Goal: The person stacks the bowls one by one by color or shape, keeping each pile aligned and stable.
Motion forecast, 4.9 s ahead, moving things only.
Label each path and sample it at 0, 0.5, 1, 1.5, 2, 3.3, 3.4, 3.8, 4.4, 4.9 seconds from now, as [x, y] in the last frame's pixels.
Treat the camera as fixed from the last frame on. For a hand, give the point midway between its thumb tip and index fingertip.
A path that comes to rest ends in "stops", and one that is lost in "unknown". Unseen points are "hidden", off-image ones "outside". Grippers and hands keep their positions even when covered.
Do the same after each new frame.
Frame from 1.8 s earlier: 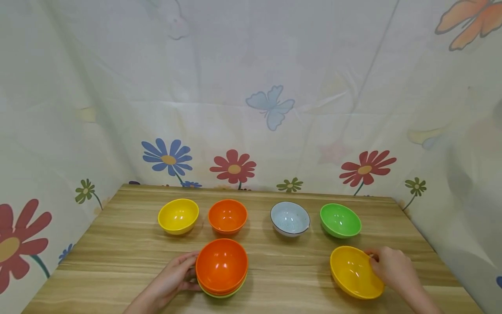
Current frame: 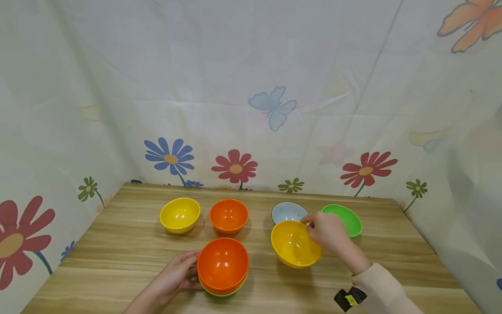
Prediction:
golden yellow plastic bowl: [296, 244] [274, 238] [254, 235] [233, 243] [225, 253] [222, 261] stops
right hand: [307, 224] [286, 216] [267, 211] [247, 216] [240, 225] [236, 233] stops

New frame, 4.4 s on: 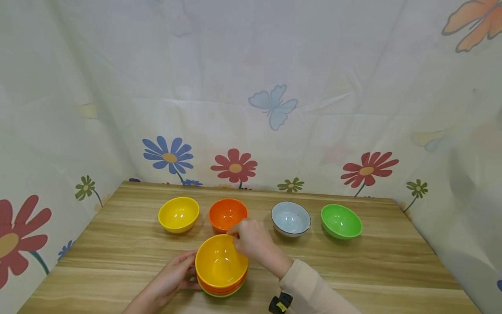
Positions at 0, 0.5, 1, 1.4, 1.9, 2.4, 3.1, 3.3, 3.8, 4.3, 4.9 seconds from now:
right hand: [236, 233] [236, 233] [239, 227] [246, 224] [248, 232] [247, 238] [246, 244] stops

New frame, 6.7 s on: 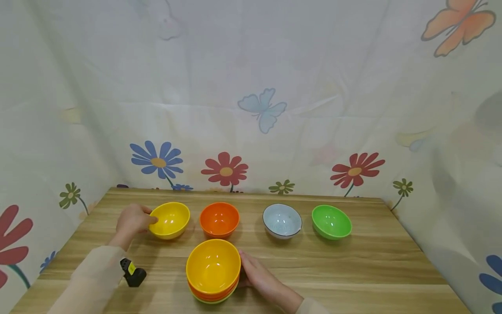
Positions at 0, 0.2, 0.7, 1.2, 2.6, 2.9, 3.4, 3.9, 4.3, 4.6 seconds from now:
yellow plastic bowl: [169, 221] [170, 221] [169, 221] [170, 220] [171, 228] [174, 229] [186, 236] [201, 246] [210, 253] [212, 259]
left hand: [160, 216] [160, 216] [159, 216] [159, 216] [168, 209] [174, 206] [190, 210] [206, 219] [213, 226] [216, 231]

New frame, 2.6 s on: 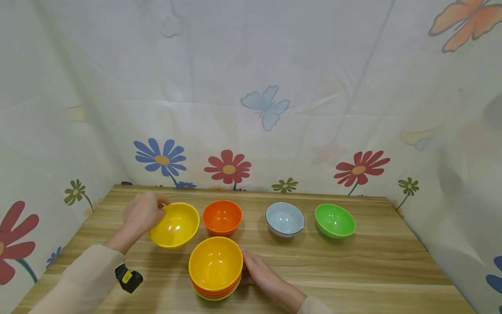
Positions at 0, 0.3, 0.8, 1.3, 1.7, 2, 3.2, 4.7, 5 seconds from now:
yellow plastic bowl: [174, 225] [178, 226] [189, 233] [204, 243] [213, 250] [214, 256] [215, 259] stops
left hand: [171, 206] [177, 203] [193, 207] [209, 216] [216, 223] [218, 229] [219, 233] stops

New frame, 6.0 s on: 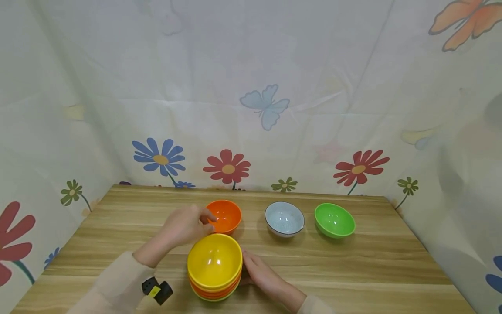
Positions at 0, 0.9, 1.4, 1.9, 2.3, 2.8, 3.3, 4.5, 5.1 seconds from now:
orange plastic bowl: [223, 216] [223, 216] [223, 216] [222, 217] [222, 217] [221, 217] [221, 218] [202, 219] [195, 220]
left hand: [220, 224] [210, 202] [209, 203] [212, 208] [213, 211] [213, 211] [213, 210] [195, 208] [191, 204]

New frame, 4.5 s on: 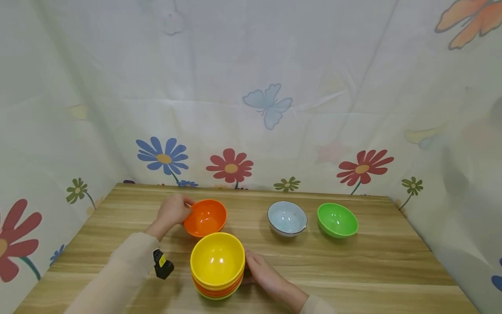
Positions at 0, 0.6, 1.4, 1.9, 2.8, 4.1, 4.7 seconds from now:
orange plastic bowl: [205, 218] [198, 218] [197, 216] [204, 221] [216, 248] [217, 253] [217, 254]
left hand: [198, 206] [194, 203] [197, 195] [206, 198] [220, 219] [221, 226] [222, 227]

